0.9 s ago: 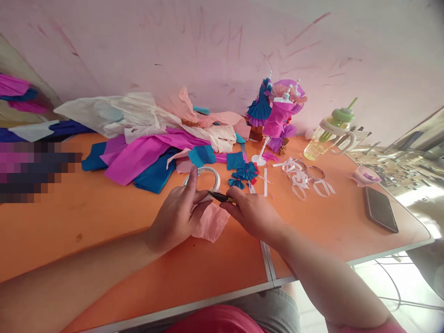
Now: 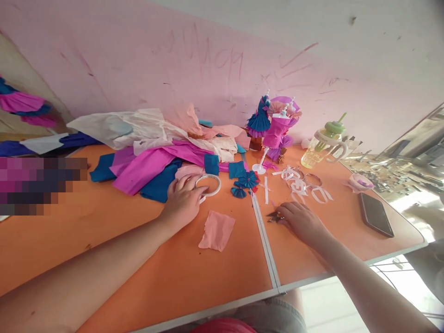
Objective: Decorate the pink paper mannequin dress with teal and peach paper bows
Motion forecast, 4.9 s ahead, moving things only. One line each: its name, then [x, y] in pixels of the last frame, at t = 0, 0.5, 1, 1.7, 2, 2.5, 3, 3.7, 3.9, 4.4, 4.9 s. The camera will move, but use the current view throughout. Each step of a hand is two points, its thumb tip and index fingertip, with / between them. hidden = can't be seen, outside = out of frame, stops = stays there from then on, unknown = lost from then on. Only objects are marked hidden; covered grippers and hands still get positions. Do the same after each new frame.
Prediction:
peach crepe paper piece: [217, 230] [216, 233] [220, 215] [218, 216] [219, 216] [216, 221] [216, 224] [219, 214] [217, 214] [217, 215] [216, 221]
left hand: [203, 193]/[211, 188] [210, 232]/[210, 230] [211, 229]/[215, 227] [207, 225]/[212, 226] [206, 224]/[214, 221] [208, 224]/[210, 226] [205, 224]/[212, 225] [209, 226]/[214, 222] [211, 226]/[214, 228] [209, 224]/[212, 225] [207, 224]/[212, 225]
right hand: [281, 219]/[278, 212] [240, 229]/[233, 231] [230, 228]/[230, 225] [222, 226]/[226, 228] [227, 221]/[227, 225] [223, 223]/[222, 220] [220, 228]/[227, 229] [226, 225]/[226, 227] [226, 224]/[227, 228] [228, 224]/[224, 224] [228, 222]/[226, 224]

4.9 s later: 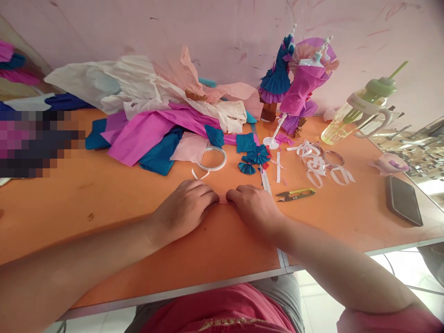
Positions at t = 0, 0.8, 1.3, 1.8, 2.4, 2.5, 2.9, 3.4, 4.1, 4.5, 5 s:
peach crepe paper piece: [223, 199] [224, 202] [229, 206] [232, 217] [231, 216] [230, 213] [223, 207] stops
teal crepe paper square: [246, 142] [246, 142] [242, 137] [223, 170] [224, 191] [226, 188] [225, 188] [221, 189] [221, 195] [222, 199] [225, 202]
teal crepe paper scrap: [214, 136] [214, 136] [214, 136] [205, 149] [209, 151] stops
left hand: [213, 201]/[218, 202] [217, 203]/[219, 205] [215, 203]/[220, 204] [217, 212]/[220, 213] [213, 210]/[220, 210] [214, 210]/[219, 210] [212, 207]/[223, 200] [220, 205]/[222, 205] [217, 204]/[218, 206] stops
right hand: [236, 200]/[233, 202] [232, 202]/[234, 206] [241, 144]/[244, 144] [244, 183]/[242, 189] [236, 206]/[236, 208] [235, 204]/[235, 206] [227, 209]/[230, 208] [232, 204]/[232, 205] stops

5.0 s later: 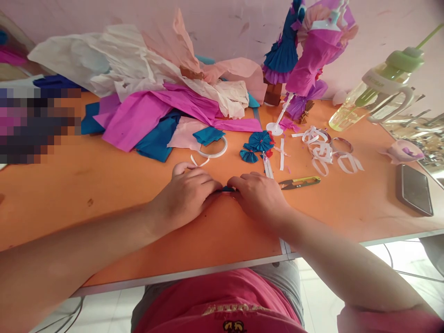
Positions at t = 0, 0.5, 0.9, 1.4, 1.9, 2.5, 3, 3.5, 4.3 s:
peach crepe paper piece: [225, 194] [224, 195] [228, 196] [232, 198] [234, 204] [228, 195] hidden hidden [222, 197]
left hand: [218, 189]/[221, 190] [218, 191]/[220, 195] [219, 194]/[220, 194] [210, 189]/[216, 192] [215, 194]/[218, 199] [216, 189]/[217, 192] [218, 192]/[217, 194] [217, 193]/[221, 196] [211, 195]/[206, 196]
right hand: [234, 191]/[234, 190] [228, 193]/[229, 193] [229, 191]/[231, 196] [238, 183]/[237, 176] [235, 190]/[235, 193] [233, 189]/[229, 163] [228, 197]/[226, 197] [231, 191]/[227, 191] [232, 190]/[232, 193]

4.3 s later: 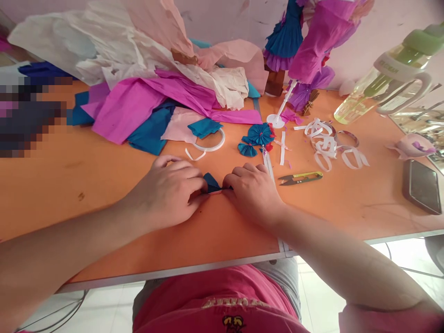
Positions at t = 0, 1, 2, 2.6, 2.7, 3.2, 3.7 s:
peach crepe paper piece: [218, 192] hidden [235, 196] [237, 207] [238, 209] [241, 225] [236, 215]
teal crepe paper square: [214, 184] [230, 190] [234, 185] [236, 196] [237, 197] [242, 214] [239, 205]
red paper strip: [269, 147] [269, 147] [269, 147] [269, 147] [275, 142] [230, 183] [236, 171]
left hand: [206, 191]/[201, 191] [217, 190]/[223, 189] [218, 187]/[220, 187] [221, 196]/[224, 197] [222, 197]/[224, 199] [226, 219]/[228, 220] [224, 213]/[223, 211]
right hand: [229, 186]/[229, 188] [226, 189]/[231, 185] [280, 136]/[278, 133] [293, 125]/[289, 125] [282, 135]/[278, 135] [236, 171]/[234, 170] [250, 151]/[243, 147]

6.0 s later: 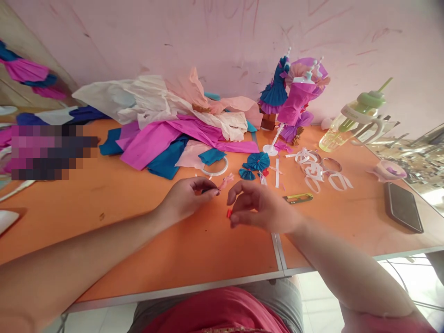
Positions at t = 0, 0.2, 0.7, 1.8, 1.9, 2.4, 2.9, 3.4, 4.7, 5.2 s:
peach crepe paper piece: [225, 182] [226, 184] [231, 191] [225, 200] [225, 202] [230, 192] [217, 188] [223, 189] [223, 236] [225, 232]
teal crepe paper square: hidden hidden [230, 185] [223, 194] [225, 195] [228, 187] [225, 192] [226, 197] [214, 239] [215, 235]
red paper strip: [229, 214] [227, 219] [235, 215] hidden hidden [238, 222] [241, 219] hidden [228, 225] [227, 224]
left hand: [218, 192]/[216, 193] [219, 193]/[218, 195] [219, 195]/[221, 195] [218, 201]/[216, 205] [217, 196]/[217, 196] [220, 199]/[218, 197] [218, 199]/[216, 203] [218, 200]/[219, 202] [201, 214]/[211, 220] [202, 215]/[215, 222]
right hand: [231, 216]/[232, 204] [222, 215]/[230, 199] [221, 197]/[233, 180] [216, 206]/[221, 200] [216, 203]/[222, 200] [217, 198]/[226, 198] [220, 202]/[225, 196] [219, 204]/[225, 200] [281, 196]/[272, 201] [282, 192]/[278, 193]

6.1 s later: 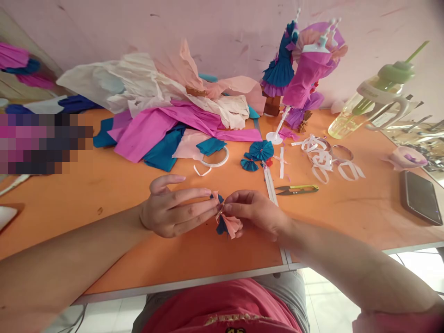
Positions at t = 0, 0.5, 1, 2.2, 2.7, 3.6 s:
peach crepe paper piece: [232, 225] [232, 226] [230, 215] [238, 192] [237, 190] [225, 187]
teal crepe paper square: [221, 224] [221, 226] [223, 224] [223, 199] [231, 185] [229, 194]
red paper strip: [230, 226] [230, 230] [230, 234] [242, 225] [236, 220] [246, 225]
left hand: [207, 202]/[216, 211] [204, 208]/[211, 211] [211, 207]/[211, 206] [225, 198]/[227, 201] [223, 199]/[222, 196] [224, 200]/[222, 211]
right hand: [223, 207]/[226, 208] [221, 211]/[224, 211] [225, 209]/[222, 209] [228, 203]/[228, 201] [230, 197]/[231, 197] [225, 202]/[229, 197]

